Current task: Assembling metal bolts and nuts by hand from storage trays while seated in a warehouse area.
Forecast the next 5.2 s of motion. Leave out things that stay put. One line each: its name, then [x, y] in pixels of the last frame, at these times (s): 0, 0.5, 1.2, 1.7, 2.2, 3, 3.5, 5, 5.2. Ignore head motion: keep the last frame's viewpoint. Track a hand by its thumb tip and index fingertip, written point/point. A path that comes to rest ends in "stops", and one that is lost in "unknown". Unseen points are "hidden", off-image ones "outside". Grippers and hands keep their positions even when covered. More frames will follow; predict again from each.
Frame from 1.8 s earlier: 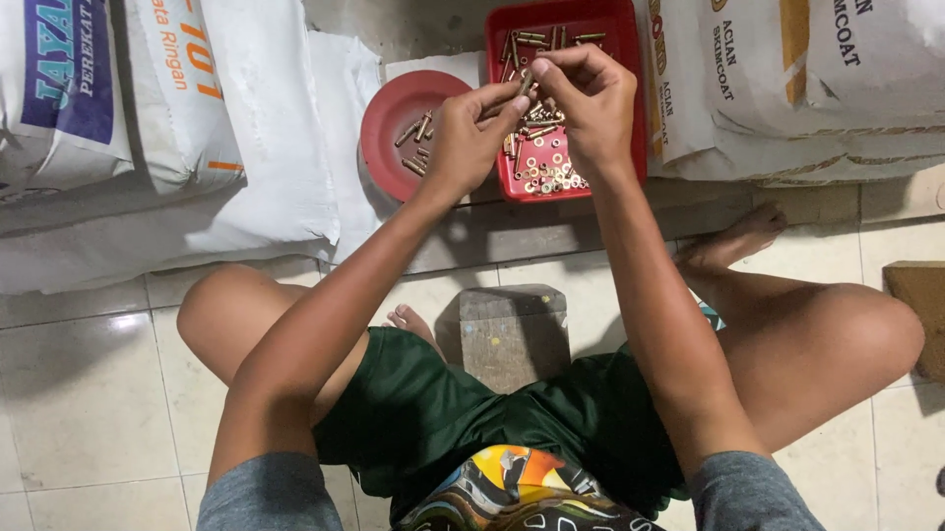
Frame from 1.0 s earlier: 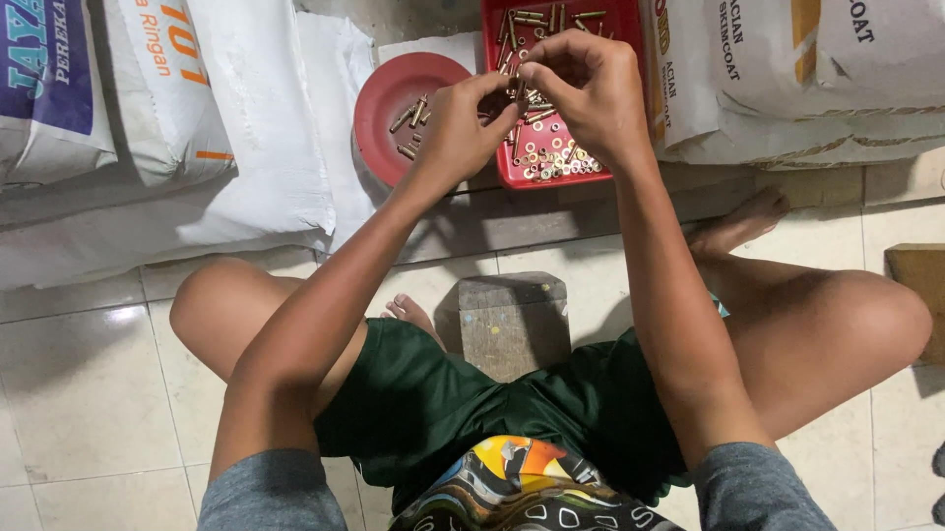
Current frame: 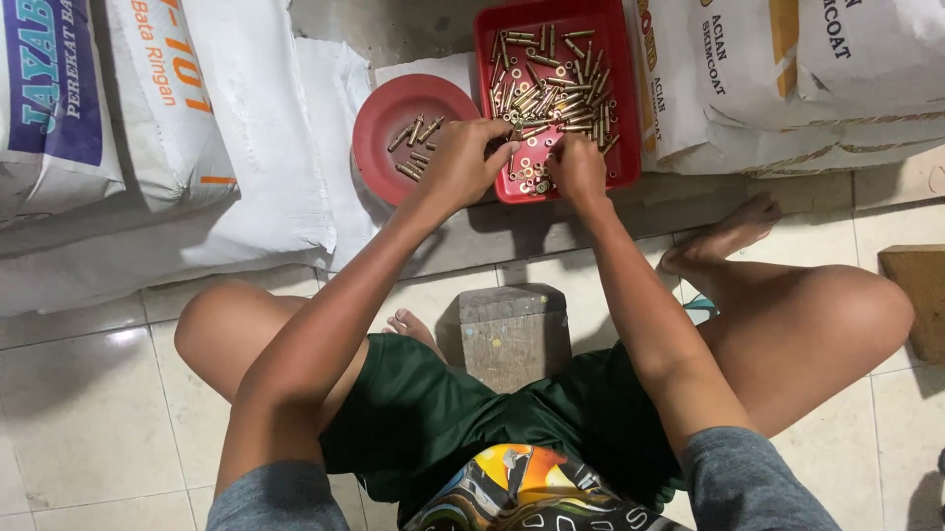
brass sleeve anchor bolt: [511, 125] [507, 110] [514, 94] [504, 91] [507, 107] [509, 100] [513, 95] [525, 63] [524, 67]
small brass washer: hidden hidden [523, 79] [512, 79] [515, 99] [520, 92] [522, 89] [543, 60] [542, 65]
left hand: [514, 150]/[517, 142] [512, 123]/[510, 112] [516, 110]/[515, 89] [511, 104]/[510, 98] [505, 120]/[505, 100] [504, 113]/[511, 94] [508, 109]/[509, 92] [514, 75]/[512, 55] [509, 75]/[508, 54]
right hand: [550, 160]/[554, 155] [548, 95]/[549, 90] [529, 70]/[528, 70] [532, 98]/[537, 110] [529, 185]/[533, 178] [533, 177]/[528, 174] [536, 125]/[532, 126] [554, 66]/[548, 41] [549, 61]/[550, 65]

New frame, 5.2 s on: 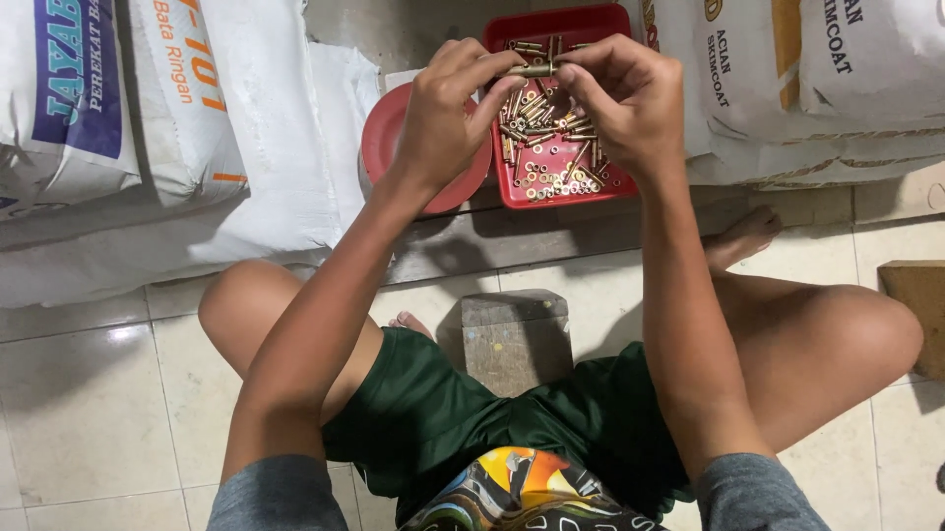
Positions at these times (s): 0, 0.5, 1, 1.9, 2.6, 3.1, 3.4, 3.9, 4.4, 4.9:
brass sleeve anchor bolt: [534, 71] [542, 78] [551, 58] [546, 70] [539, 73] [541, 76] [544, 80] [542, 75] [512, 71] [476, 77]
small brass washer: [552, 69] hidden hidden [562, 68] [557, 70] [558, 76] [561, 79] [560, 75] [535, 69] [488, 74]
small brass hex nut: [561, 69] [569, 72] [587, 55] [571, 66] [563, 70] [564, 77] [568, 81] [566, 75] [540, 69] [494, 73]
left hand: [520, 79]/[519, 58] [531, 90]/[533, 71] [508, 56]/[527, 27] [521, 75]/[542, 59] [518, 75]/[538, 62] [519, 76]/[536, 66] [518, 77]/[535, 68] [521, 74]/[536, 65] [501, 77]/[510, 63] [455, 79]/[469, 72]
right hand: [559, 66]/[560, 70] [567, 55]/[572, 92] [579, 56]/[572, 42] [561, 87]/[561, 39] [554, 85]/[559, 65] [586, 45]/[570, 67] [586, 47]/[576, 69] [567, 63]/[578, 52] [542, 64]/[540, 68] [491, 80]/[495, 72]

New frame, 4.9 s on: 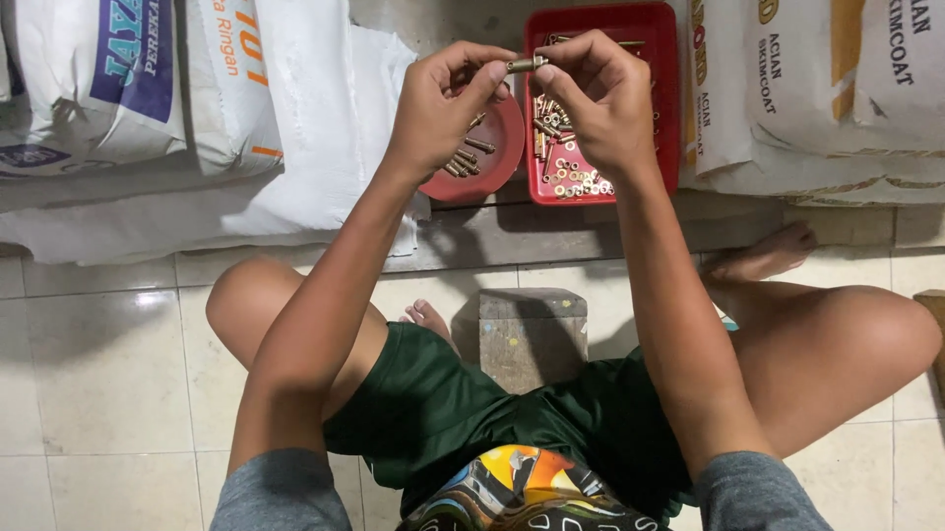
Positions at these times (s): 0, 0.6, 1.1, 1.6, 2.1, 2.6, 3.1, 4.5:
brass sleeve anchor bolt: [523, 65] [478, 104] [476, 166] hidden hidden hidden hidden hidden
small brass hex nut: [540, 62] [494, 99] hidden hidden hidden hidden hidden hidden
left hand: [502, 66]/[516, 60] [465, 105]/[471, 108] [471, 163]/[471, 171] [523, 146]/[527, 115] [575, 156]/[584, 146] [558, 151]/[562, 140] [574, 145]/[573, 145] [563, 74]/[560, 60]
right hand: [536, 69]/[542, 62] [491, 106]/[491, 96] [488, 152]/[500, 175] [615, 107]/[617, 99] [606, 152]/[600, 139] [611, 156]/[611, 148] [614, 155]/[613, 149] [568, 100]/[566, 104]

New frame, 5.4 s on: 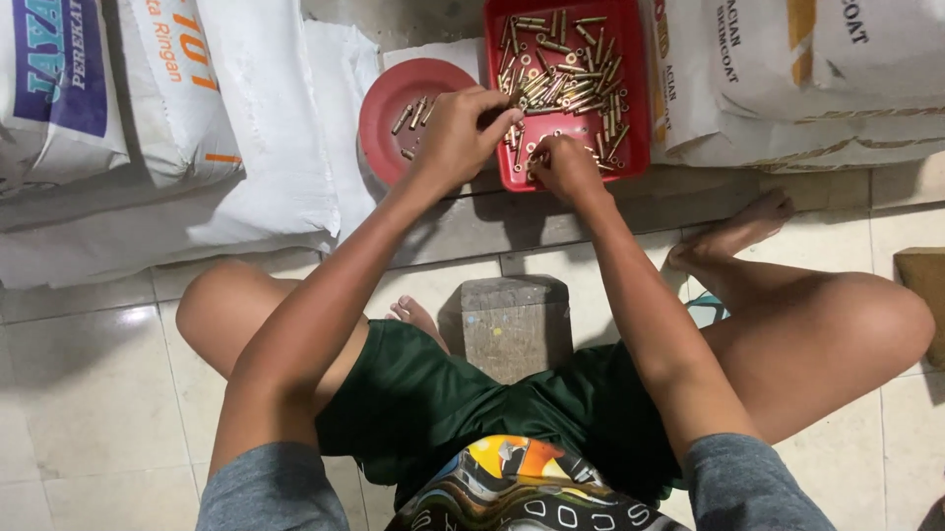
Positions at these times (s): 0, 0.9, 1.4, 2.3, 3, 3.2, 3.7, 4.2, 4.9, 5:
brass sleeve anchor bolt: [515, 102] [520, 107] [533, 79] [532, 76] [517, 103] [517, 107] [510, 102] [534, 79] [543, 81] [541, 82]
small brass washer: hidden [543, 136] [558, 62] [543, 65] [527, 96] [525, 102] [521, 97] [545, 73] [555, 79] [553, 80]
small brass hex nut: hidden hidden hidden hidden hidden hidden hidden [584, 32] [564, 79] [562, 80]
left hand: [522, 112]/[517, 104] [529, 117]/[524, 104] [525, 98]/[534, 72] [531, 97]/[531, 73] [522, 115]/[519, 105] [515, 123]/[511, 116] [509, 113]/[508, 99] [532, 95]/[534, 72] [536, 111]/[536, 89] [534, 111]/[539, 86]
right hand: [535, 165]/[539, 158] [553, 133]/[551, 138] [560, 54]/[561, 59] [552, 54]/[546, 46] [529, 167]/[536, 152] [522, 167]/[521, 156] [524, 140]/[518, 125] [583, 42]/[578, 17] [576, 81]/[563, 59] [565, 87]/[564, 65]

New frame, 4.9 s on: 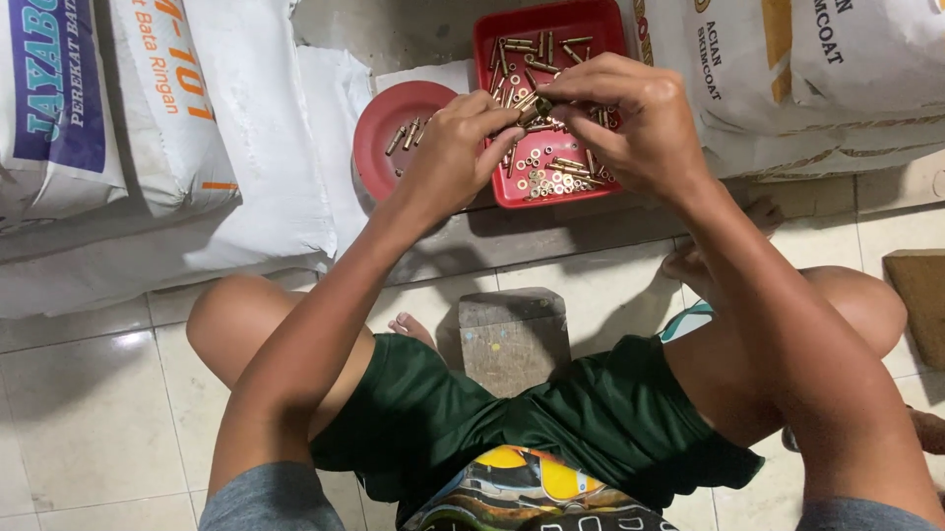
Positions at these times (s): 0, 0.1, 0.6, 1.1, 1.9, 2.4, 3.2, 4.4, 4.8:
brass sleeve anchor bolt: [526, 106] [524, 107] [530, 121] [533, 126] [535, 126] [532, 125] [518, 125] [518, 115] [512, 110]
small brass washer: [537, 103] [536, 104] [542, 114] [545, 121] [548, 121] [544, 119] hidden hidden hidden
small brass hex nut: [545, 105] [543, 105] [549, 111] [553, 119] [555, 119] [551, 118] [533, 120] [530, 107] [523, 105]
left hand: [520, 134]/[520, 113] [518, 134]/[522, 109] [520, 139]/[523, 116] [526, 142]/[527, 123] [525, 144]/[524, 126] [520, 140]/[521, 121] [511, 141]/[504, 135] [510, 135]/[510, 124] [497, 126]/[496, 111]
right hand: [556, 106]/[542, 87] [546, 112]/[545, 92] [553, 114]/[556, 101] [563, 106]/[563, 88] [554, 98]/[571, 121] [555, 136]/[555, 103] [378, 391]/[464, 393] [536, 107]/[527, 74] [522, 115]/[526, 106]

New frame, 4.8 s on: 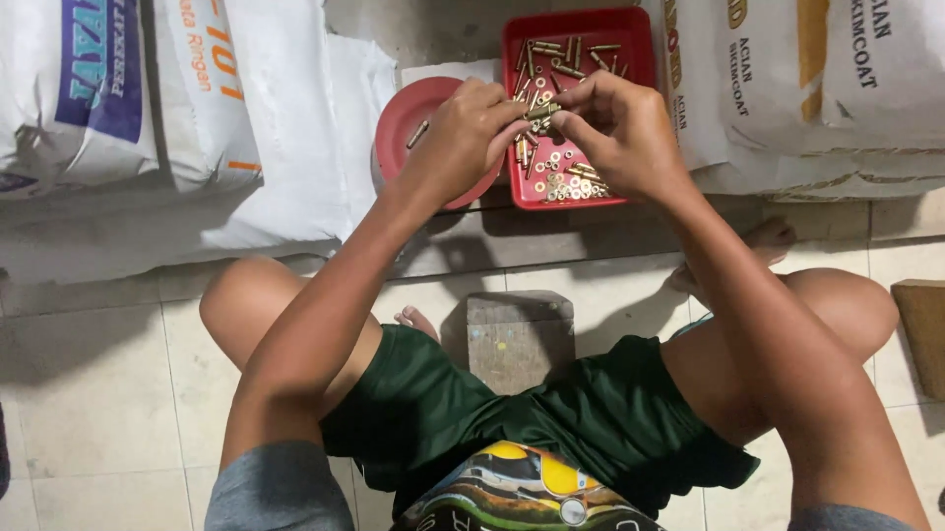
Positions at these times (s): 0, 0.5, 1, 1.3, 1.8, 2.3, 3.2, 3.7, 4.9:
brass sleeve anchor bolt: [539, 112] [477, 130] [466, 122] stops
brass sleeve anchor bolt: hidden hidden hidden hidden hidden hidden [594, 152] [592, 145] [542, 133]
left hand: [526, 127]/[526, 112] [458, 127]/[467, 124] [533, 167]/[537, 148] [545, 163]/[546, 153] [553, 175]/[557, 167] [567, 164]/[571, 158] [587, 158]/[589, 155] [585, 151]/[590, 143] [545, 136]/[551, 132]
right hand: [553, 118]/[558, 108] [492, 133]/[485, 132] [607, 151]/[607, 136] [587, 175]/[584, 157] [590, 176]/[594, 162] [593, 170]/[589, 156] [604, 140]/[613, 121] [611, 132]/[610, 134] [561, 140]/[565, 131]

